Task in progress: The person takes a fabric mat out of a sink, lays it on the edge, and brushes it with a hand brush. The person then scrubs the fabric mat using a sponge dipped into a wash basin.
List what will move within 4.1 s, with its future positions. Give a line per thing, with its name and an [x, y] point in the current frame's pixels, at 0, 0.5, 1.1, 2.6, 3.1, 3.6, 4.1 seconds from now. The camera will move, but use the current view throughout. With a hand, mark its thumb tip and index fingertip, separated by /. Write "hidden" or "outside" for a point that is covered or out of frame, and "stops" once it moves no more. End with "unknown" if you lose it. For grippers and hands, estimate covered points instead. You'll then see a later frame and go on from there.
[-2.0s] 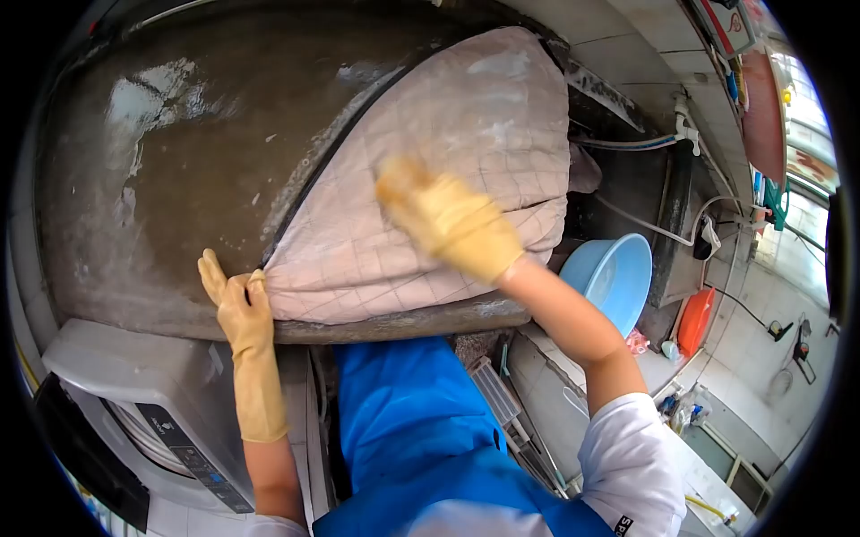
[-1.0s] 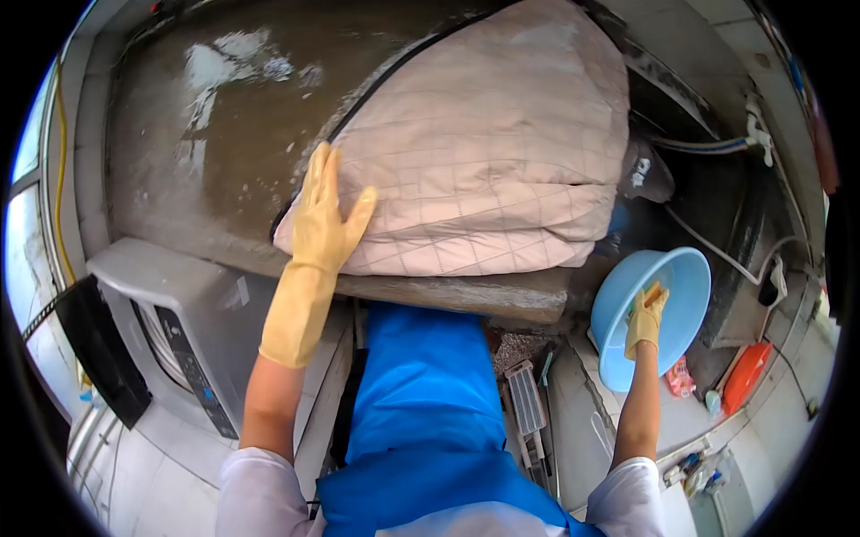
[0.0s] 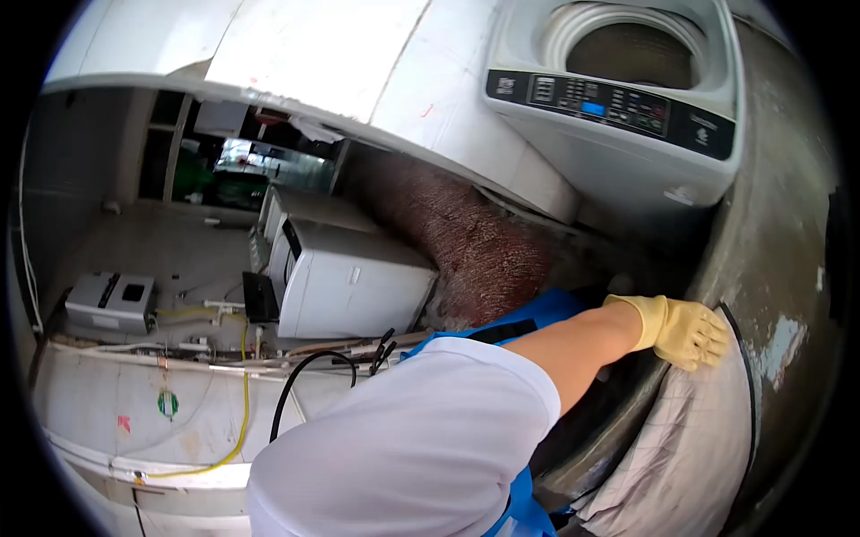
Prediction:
pink quilted fabric mat: [688, 443] [681, 483] [671, 470] [661, 475] [664, 477] [667, 474] [670, 472]
wooden hand brush with green bristles: [480, 534] outside [700, 369] [707, 399] [722, 420] [692, 503] [729, 453]
left hand: [687, 365]/[709, 358] [692, 373]/[727, 355] [662, 350]/[718, 327] [649, 362]/[714, 321] [649, 359]/[716, 320] unknown
right hand: [597, 497]/[598, 499] outside [683, 377]/[707, 382] [687, 431]/[700, 428] [699, 459]/[709, 464] [679, 493]/[691, 496] [705, 446]/[720, 443]

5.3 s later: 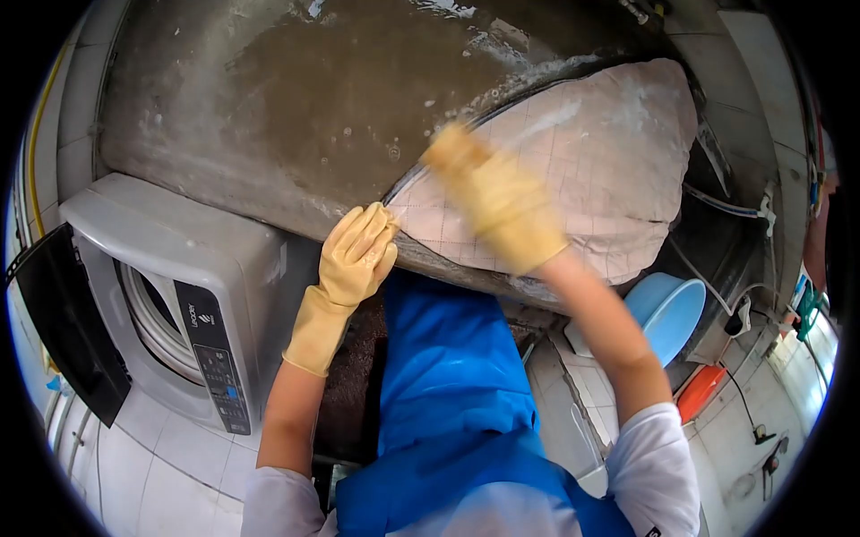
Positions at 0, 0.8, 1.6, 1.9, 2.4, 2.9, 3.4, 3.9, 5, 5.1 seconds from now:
pink quilted fabric mat: [571, 175] [566, 174] [588, 174] [600, 163] [630, 179] [614, 174] [608, 179] [606, 168] [617, 159] [614, 162]
wooden hand brush with green bristles: [454, 150] [664, 85] [680, 162] [604, 182] [718, 231] [657, 315] [705, 302] [683, 107] [693, 83] [685, 84]
left hand: [388, 240]/[392, 224] [398, 238]/[401, 214] [391, 240]/[406, 217] [386, 238]/[409, 216] [524, 208]/[538, 184] [623, 259]/[628, 230] [597, 117]/[606, 68] [593, 119]/[593, 63] [588, 120]/[582, 59] [587, 119]/[578, 57]
right hand: [453, 197]/[434, 156] [585, 100]/[598, 66] [640, 178]/[646, 153] [625, 200]/[615, 169] [718, 231]/[726, 219] [656, 306]/[666, 311] [696, 293]/[712, 297] [681, 108]/[686, 104] [679, 78]/[680, 75] [685, 82]/[686, 79]

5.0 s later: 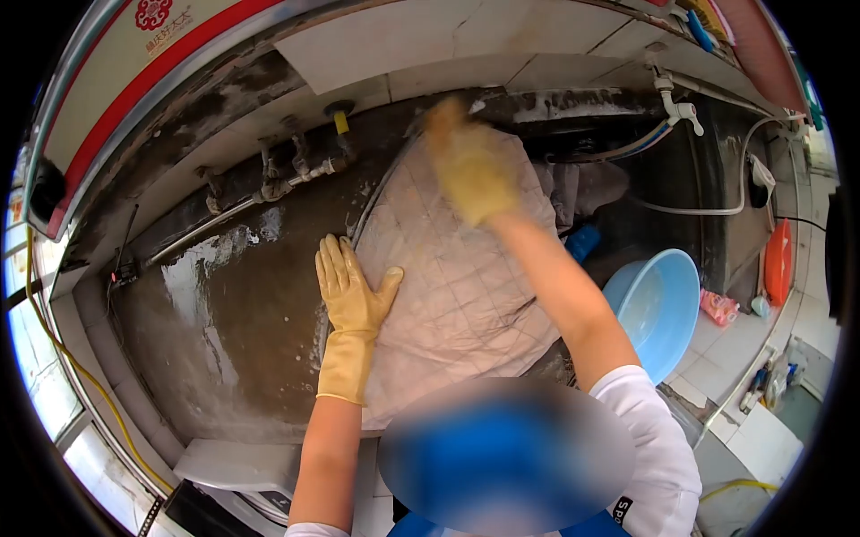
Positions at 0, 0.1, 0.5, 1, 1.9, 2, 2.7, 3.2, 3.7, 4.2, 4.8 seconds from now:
pink quilted fabric mat: [450, 268] [450, 273] [453, 289] [449, 287] [463, 281] [465, 278] [462, 286] [466, 297] [450, 323] [448, 300] [454, 290]
wooden hand brush with green bristles: [445, 124] [445, 127] [425, 174] [462, 226] [596, 199] [622, 210] [576, 364] [639, 328] [648, 312] [448, 346] [434, 353]
left hand: [395, 271]/[342, 242] [394, 271]/[340, 242] [393, 270]/[342, 239] [390, 269]/[342, 240] [387, 265]/[344, 237] [386, 255]/[346, 226] [411, 168]/[385, 152] [478, 361]/[440, 311] [464, 391]/[436, 365] [438, 368]/[400, 317] [439, 371]/[399, 317]
right hand: [418, 153]/[429, 131] [438, 134]/[448, 113] [440, 170]/[468, 149] [458, 259]/[458, 225] [591, 206]/[609, 179] [619, 224]/[636, 193] [597, 356]/[571, 348] [636, 328]/[649, 304] [633, 312]/[653, 296] [474, 358]/[458, 329] [485, 338]/[481, 307]

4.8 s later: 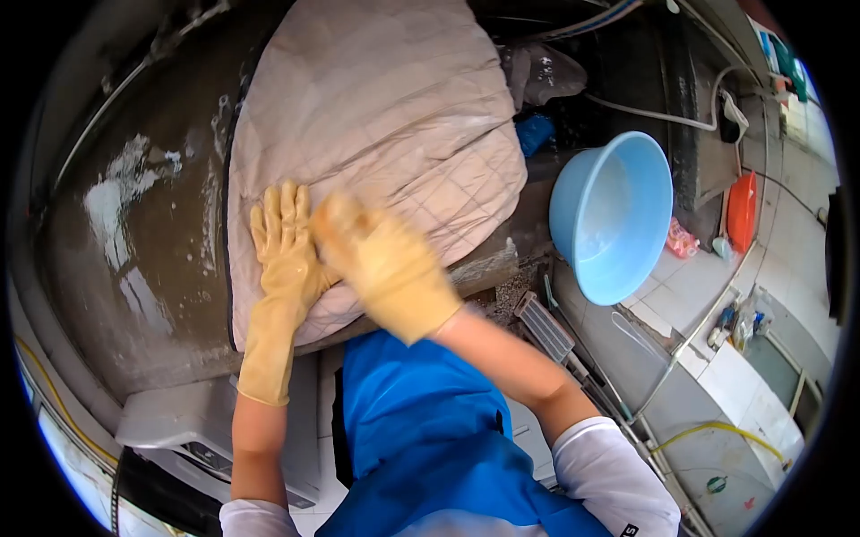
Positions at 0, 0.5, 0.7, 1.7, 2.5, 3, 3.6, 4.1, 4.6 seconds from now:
pink quilted fabric mat: [370, 148] [372, 149] [376, 142] [395, 151] [386, 147] [398, 135] [445, 113] [491, 157] [797, 232]
wooden hand brush with green bristles: [340, 223] [458, 160] [424, 196] [529, 145] [508, 137] [399, 204] [433, 155] [440, 112] [606, 280]
left hand: [357, 262]/[299, 186] [350, 259]/[300, 186] [350, 261]/[297, 187] [317, 236]/[305, 195] [318, 230]/[306, 190] [316, 231]/[307, 192] [339, 8]/outside outside unknown
right hand: [410, 205]/[401, 153] [455, 209]/[456, 164] [436, 229]/[445, 181] [497, 191]/[501, 147] [490, 173]/[499, 136] [424, 206]/[425, 161] [447, 169]/[468, 122] [438, 148]/[462, 113] [580, 356]/[607, 254]

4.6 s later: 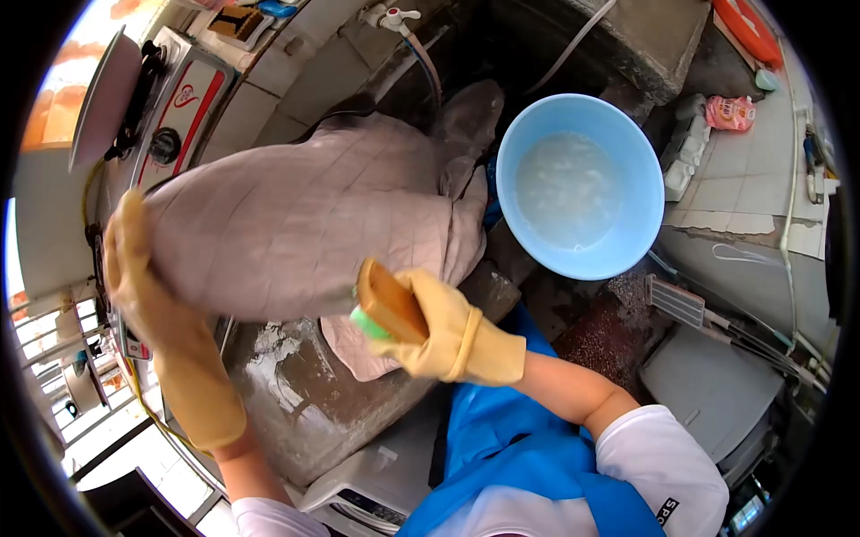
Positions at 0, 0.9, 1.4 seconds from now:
pink quilted fabric mat: [322, 228] [424, 305] [399, 304]
wooden hand brush with green bristles: [387, 306] [380, 374] [412, 335]
left hand: [133, 211]/[138, 191] [327, 394]/[317, 395] [341, 270]/[329, 257]
right hand: [369, 351]/[385, 292] [390, 378]/[370, 351] [416, 338]/[398, 308]

